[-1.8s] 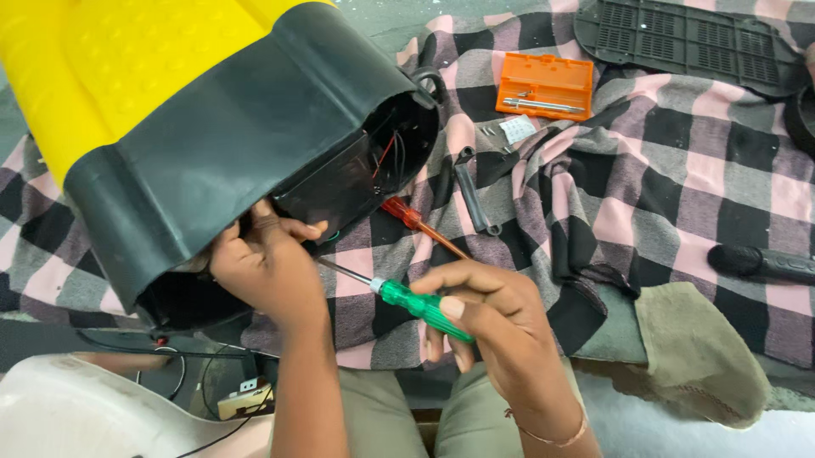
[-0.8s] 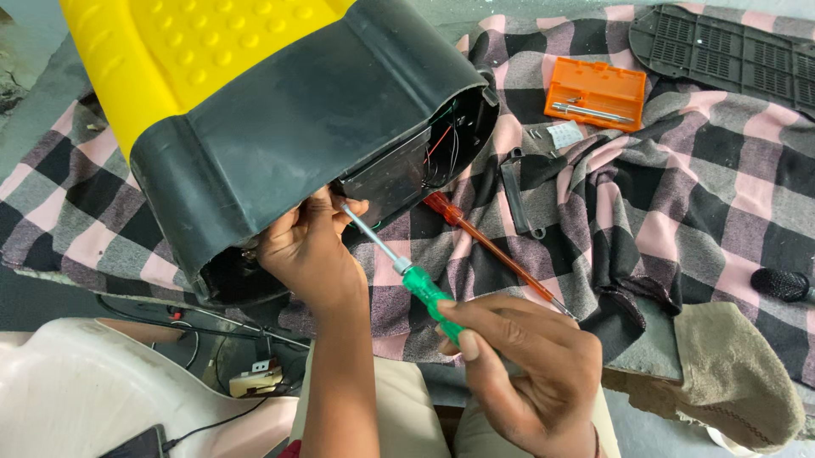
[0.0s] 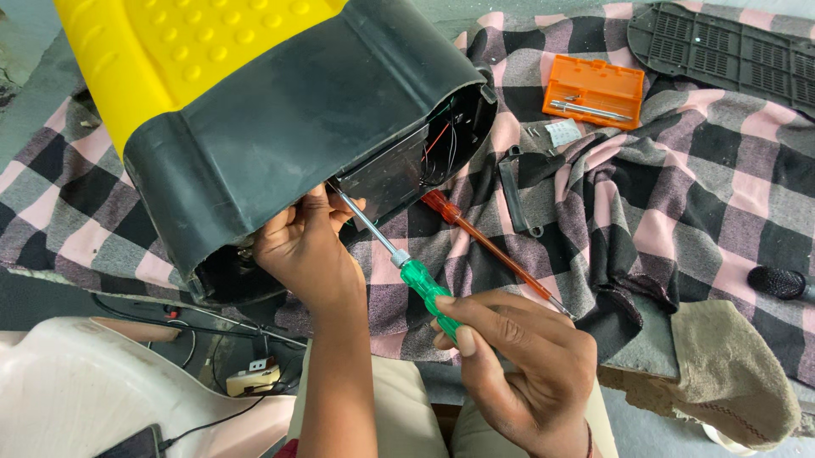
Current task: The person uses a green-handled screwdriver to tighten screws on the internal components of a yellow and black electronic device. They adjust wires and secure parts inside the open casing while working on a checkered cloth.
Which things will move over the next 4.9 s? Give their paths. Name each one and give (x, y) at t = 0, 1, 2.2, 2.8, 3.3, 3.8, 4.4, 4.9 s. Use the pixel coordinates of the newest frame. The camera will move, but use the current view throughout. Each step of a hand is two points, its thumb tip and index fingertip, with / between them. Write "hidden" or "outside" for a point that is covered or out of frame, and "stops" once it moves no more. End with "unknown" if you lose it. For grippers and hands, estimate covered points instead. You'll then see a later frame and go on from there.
green-handled screwdriver: (413, 272) (394, 287) (399, 272) (399, 272) (403, 271) (396, 266) (399, 271) (403, 275)
left hand: (317, 181)/(313, 174) (316, 180)/(313, 173) (358, 217)/(374, 231) (337, 205)/(353, 198) (338, 200)/(354, 192) (366, 226)/(391, 244) (364, 235)/(394, 216) (388, 248)/(388, 236)
right hand: (466, 325)/(450, 298) (407, 352)/(420, 297) (440, 357)/(458, 309) (447, 350)/(449, 283) (459, 357)/(473, 328) (452, 339)/(446, 361) (463, 361)/(466, 327) (458, 343)/(448, 345)

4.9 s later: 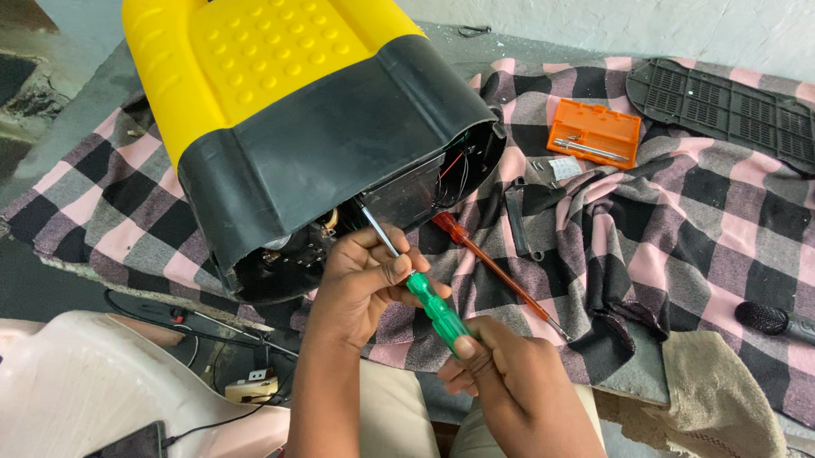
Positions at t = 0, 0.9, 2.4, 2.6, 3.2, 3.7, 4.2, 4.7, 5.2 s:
green-handled screwdriver: (418, 282) (402, 286) (400, 286) (400, 286) (412, 271) (384, 286) (392, 285) (398, 285) (391, 289)
left hand: (407, 257)/(406, 247) (395, 270)/(401, 238) (398, 306)/(402, 277) (400, 306)/(402, 276) (389, 284)/(403, 236) (362, 300)/(389, 242) (363, 278)/(394, 229) (377, 287)/(392, 246) (365, 287)/(380, 259)
right hand: (465, 347)/(455, 349) (455, 349)/(463, 289) (429, 376)/(459, 338) (433, 374)/(454, 346) (491, 321)/(451, 356) (418, 377)/(458, 317) (416, 359)/(451, 349) (427, 346)/(435, 363) (447, 342)/(414, 379)

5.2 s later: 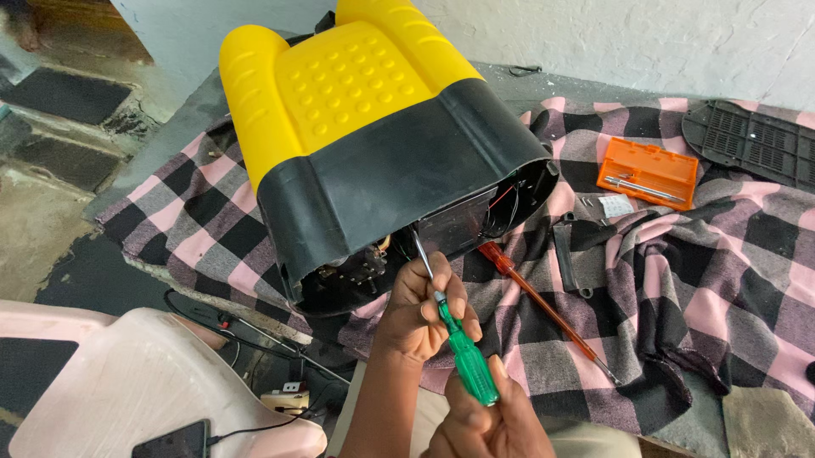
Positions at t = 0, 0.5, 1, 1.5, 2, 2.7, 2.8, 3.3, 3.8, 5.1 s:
green-handled screwdriver: (447, 313) (457, 306) (477, 291) (442, 312) (464, 307) (448, 314) (443, 314) (450, 314) (461, 295) (462, 309)
left hand: (425, 309)/(438, 283) (442, 300)/(453, 267) (457, 282)/(462, 262) (420, 277)/(434, 262) (436, 274)/(441, 256) (420, 279)/(440, 271) (414, 279)/(436, 272) (423, 275)/(443, 270) (435, 269)/(444, 262) (422, 257)/(429, 254)
right hand: (498, 370)/(466, 404) (485, 388)/(517, 376) (515, 336)/(534, 347) (487, 352)/(463, 399) (484, 386)/(512, 369) (488, 376)/(456, 402) (489, 375)/(445, 389) (461, 384)/(489, 349) (519, 342)/(496, 345) (504, 358)/(458, 354)

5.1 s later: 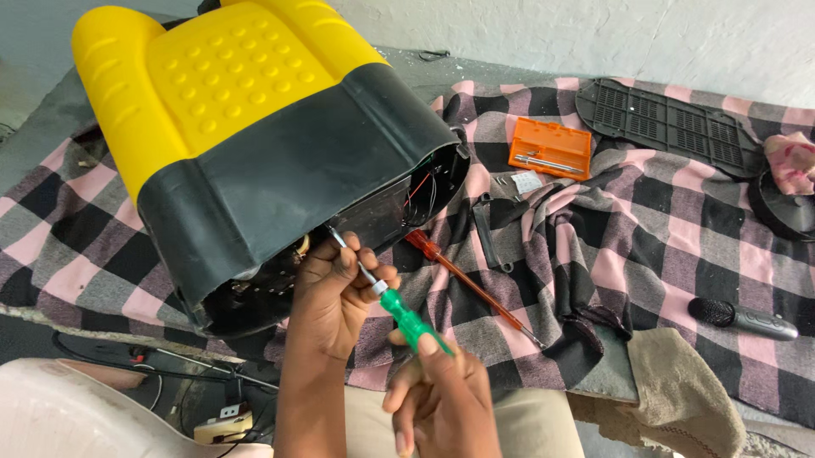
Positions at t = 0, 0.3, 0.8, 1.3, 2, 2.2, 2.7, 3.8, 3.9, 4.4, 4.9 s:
green-handled screwdriver: (390, 299) (384, 303) (367, 314) (373, 313) (385, 355) (462, 319) (550, 248) stops
left hand: (345, 252)/(353, 248) (341, 254)/(348, 249) (323, 251)/(338, 244) (331, 250)/(341, 243) (327, 235)/(366, 245) (403, 248)/(400, 220) (464, 265)/(431, 211) (477, 218)/(416, 181) (476, 206)/(410, 180) (496, 222)/(418, 194) (503, 248)/(430, 211)
right hand: (432, 341)/(389, 345) (411, 358)/(397, 356) (401, 360)/(374, 387) (377, 356)/(399, 327) (425, 382)/(407, 405) (507, 336)/(494, 359) (559, 268)/(532, 270) (558, 261)/(535, 260) stops

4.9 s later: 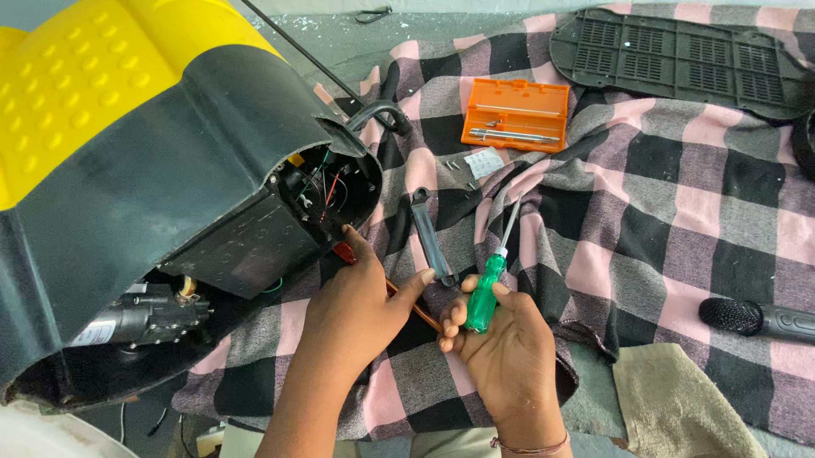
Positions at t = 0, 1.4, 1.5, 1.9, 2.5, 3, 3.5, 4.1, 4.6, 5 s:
green-handled screwdriver: (494, 265) (392, 226) (382, 219) (367, 218) (375, 214) (380, 211) (384, 214) (379, 218) (366, 224) (362, 228)
left hand: (429, 277)/(340, 232) (274, 321)/(289, 272) (272, 323)/(283, 281) (269, 317)/(277, 281) (280, 323)/(289, 272) (289, 325)/(309, 265) (280, 323)/(297, 260) (284, 283)/(295, 284) (270, 273)/(288, 282) (288, 281)/(287, 315)
right hand: (502, 288)/(467, 289) (364, 232)/(374, 213) (352, 223)/(373, 214) (322, 222)/(359, 214) (346, 228)/(370, 210) (359, 220)/(379, 203) (348, 228)/(367, 216) (371, 229)/(362, 205) (349, 220)/(342, 203) (335, 229)/(328, 218)

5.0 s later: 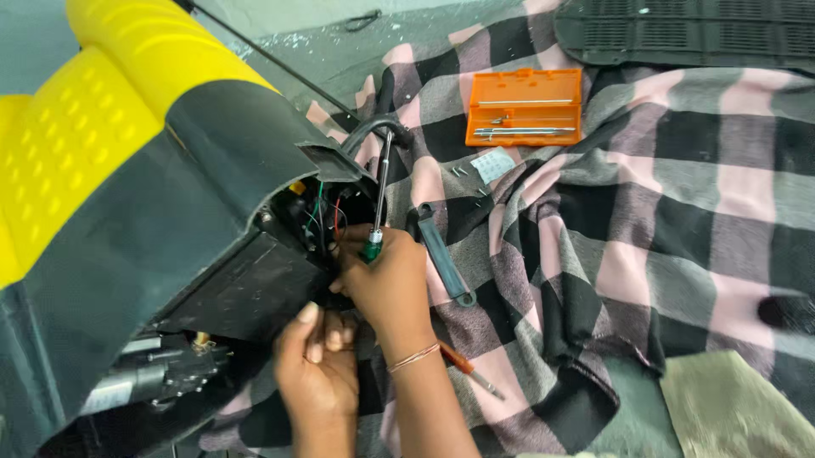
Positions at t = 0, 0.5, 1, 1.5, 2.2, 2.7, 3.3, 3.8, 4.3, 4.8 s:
green-handled screwdriver: (373, 246) (363, 251) (364, 264) (361, 263) (367, 260) (365, 261) (361, 266) (359, 263) stops
left hand: (303, 310)/(305, 346) (296, 344)/(286, 363) (292, 356)/(298, 334) (265, 361)/(285, 347) (271, 319)/(303, 341) (288, 313)/(306, 331) (291, 310)/(311, 333) (298, 311)/(307, 343) (311, 322)/(307, 347) (329, 331)/(334, 311)
right hand: (345, 251)/(337, 240) (335, 257)/(333, 247) (332, 268)/(336, 253) (329, 260)/(328, 247) (332, 268)/(337, 241) (337, 261)/(335, 241) (345, 283)/(328, 232) (337, 289)/(333, 246) (332, 280)/(335, 253) (329, 287)/(332, 250)

